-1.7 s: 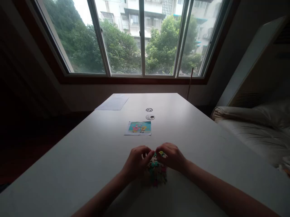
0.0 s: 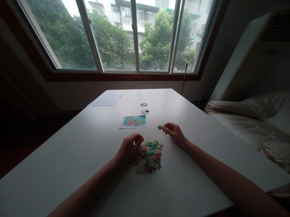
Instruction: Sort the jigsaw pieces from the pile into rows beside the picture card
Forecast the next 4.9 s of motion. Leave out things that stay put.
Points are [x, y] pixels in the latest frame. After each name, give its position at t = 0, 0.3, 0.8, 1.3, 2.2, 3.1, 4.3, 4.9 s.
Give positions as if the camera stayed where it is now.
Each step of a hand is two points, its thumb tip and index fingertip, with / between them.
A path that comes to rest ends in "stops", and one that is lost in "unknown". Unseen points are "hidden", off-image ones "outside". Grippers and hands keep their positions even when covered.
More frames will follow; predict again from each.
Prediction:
green jigsaw piece: [160, 127] [159, 128] [157, 128] [153, 121] [147, 115] stops
left hand: [143, 139]/[142, 143] [142, 139]/[142, 143] [136, 135]/[137, 130] [136, 135]/[135, 129] [136, 135]/[134, 129] [147, 146]/[150, 146] [148, 140]/[148, 137] [147, 141]/[147, 137]
right hand: [163, 128]/[163, 130] [161, 129]/[162, 130] [160, 129]/[160, 131] [154, 120]/[155, 119] [148, 116]/[147, 116] [155, 146]/[154, 142] [153, 143]/[151, 137] [153, 142]/[152, 141]

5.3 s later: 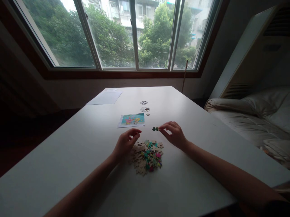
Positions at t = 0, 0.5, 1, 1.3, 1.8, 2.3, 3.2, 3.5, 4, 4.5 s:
teal-green jigsaw piece: [155, 129] [157, 126] [152, 128] [149, 129] stops
yellow-green jigsaw piece: hidden hidden hidden hidden hidden hidden [150, 139] [150, 141] [156, 132] [159, 126]
left hand: [139, 135]/[141, 133] [137, 136]/[138, 135] [136, 136]/[139, 135] [136, 136]/[139, 135] [136, 137]/[139, 135] [137, 137]/[140, 137] [148, 141]/[148, 145] [149, 142]/[148, 147] [147, 140]/[146, 144] [143, 139]/[143, 142]
right hand: [161, 130]/[160, 130] [163, 128]/[162, 128] [156, 128]/[156, 129] [152, 129]/[152, 127] [151, 129]/[150, 126] [154, 154]/[154, 149] [155, 140]/[154, 140] [155, 142]/[154, 140] [161, 133]/[160, 133] [165, 127]/[164, 128]

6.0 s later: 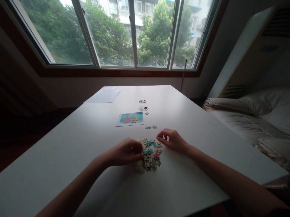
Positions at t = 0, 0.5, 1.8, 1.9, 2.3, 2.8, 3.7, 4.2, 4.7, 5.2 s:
green jigsaw piece: hidden [148, 143] [150, 140] [150, 140] [156, 131] [154, 120] [147, 116] stops
left hand: [143, 156]/[138, 158] [146, 142]/[144, 145] [152, 143]/[148, 148] [152, 143]/[148, 148] [138, 140]/[137, 143] [136, 148]/[135, 147] [137, 150]/[137, 148] [145, 144]/[143, 145] [146, 144]/[145, 144] [150, 146]/[147, 146]
right hand: [159, 139]/[158, 140] [153, 147]/[152, 147] [154, 141]/[153, 141] [154, 141]/[153, 141] [161, 133]/[160, 133] [156, 121]/[156, 121] [148, 116]/[148, 116] [149, 148]/[149, 145] [151, 147]/[151, 148] [153, 145]/[151, 143]

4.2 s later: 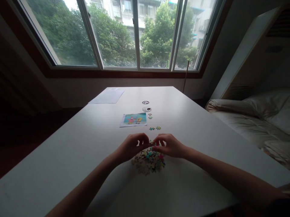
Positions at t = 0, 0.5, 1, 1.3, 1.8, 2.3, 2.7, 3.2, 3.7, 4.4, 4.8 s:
teal jigsaw piece: hidden hidden hidden [156, 144] [155, 144] [155, 144] [155, 144] [155, 145] [155, 146] [162, 130] [160, 122]
left hand: [150, 145]/[147, 146] [151, 145]/[150, 145] [155, 148]/[152, 147] [155, 146]/[153, 146] [155, 145]/[152, 144] [156, 145]/[154, 144] [155, 143]/[155, 145] [155, 143]/[152, 141] [154, 143]/[152, 140] [152, 151]/[149, 149] [152, 152]/[150, 151]
right hand: [154, 149]/[154, 147] [156, 148]/[156, 149] [158, 146]/[156, 144] [159, 146]/[156, 142] [159, 146]/[153, 141] [158, 148]/[154, 142] [158, 147]/[155, 142] [158, 146]/[156, 144] [159, 146]/[158, 145] [167, 131]/[166, 131] [164, 124]/[163, 124]

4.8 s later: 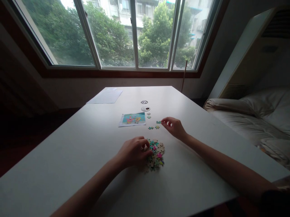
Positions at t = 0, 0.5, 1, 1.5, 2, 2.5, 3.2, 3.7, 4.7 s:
teal jigsaw piece: [159, 122] [154, 117] stops
dark teal jigsaw piece: hidden hidden hidden [148, 141] [152, 141] [153, 143] [157, 134] [157, 134] [156, 137]
left hand: [151, 151]/[149, 150] [150, 151]/[149, 150] [149, 148]/[150, 150] [148, 141]/[149, 141] [152, 144]/[149, 137] [151, 142]/[149, 138] [145, 147]/[146, 148] [146, 148]/[146, 150] [143, 142]/[148, 140]
right hand: [163, 123]/[162, 123] [156, 116]/[156, 117] [154, 117]/[154, 117] [156, 135]/[155, 135] [157, 144]/[151, 139] [155, 146]/[156, 142] [160, 138]/[160, 133] [160, 138]/[160, 133] [159, 140]/[159, 136]

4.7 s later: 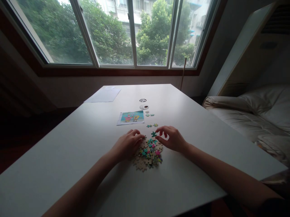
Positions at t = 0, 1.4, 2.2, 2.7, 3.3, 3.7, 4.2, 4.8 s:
dark teal jigsaw piece: [154, 134] [148, 118] stops
dark green jigsaw piece: hidden [141, 137] [141, 138] [140, 138] [135, 135] [133, 137] [144, 137] [149, 139]
left hand: [141, 140]/[146, 138] [135, 138]/[141, 137] [141, 137]/[139, 137] [137, 137]/[144, 137] [131, 135]/[137, 132] [131, 138]/[132, 137] [142, 137]/[142, 137] [149, 138]/[148, 138]
right hand: [157, 138]/[157, 134] [149, 121]/[149, 120] [156, 136]/[155, 136] [155, 139]/[154, 139] [156, 138]/[155, 139] [156, 139]/[155, 139] [155, 140]/[154, 140] [153, 141]/[154, 139]

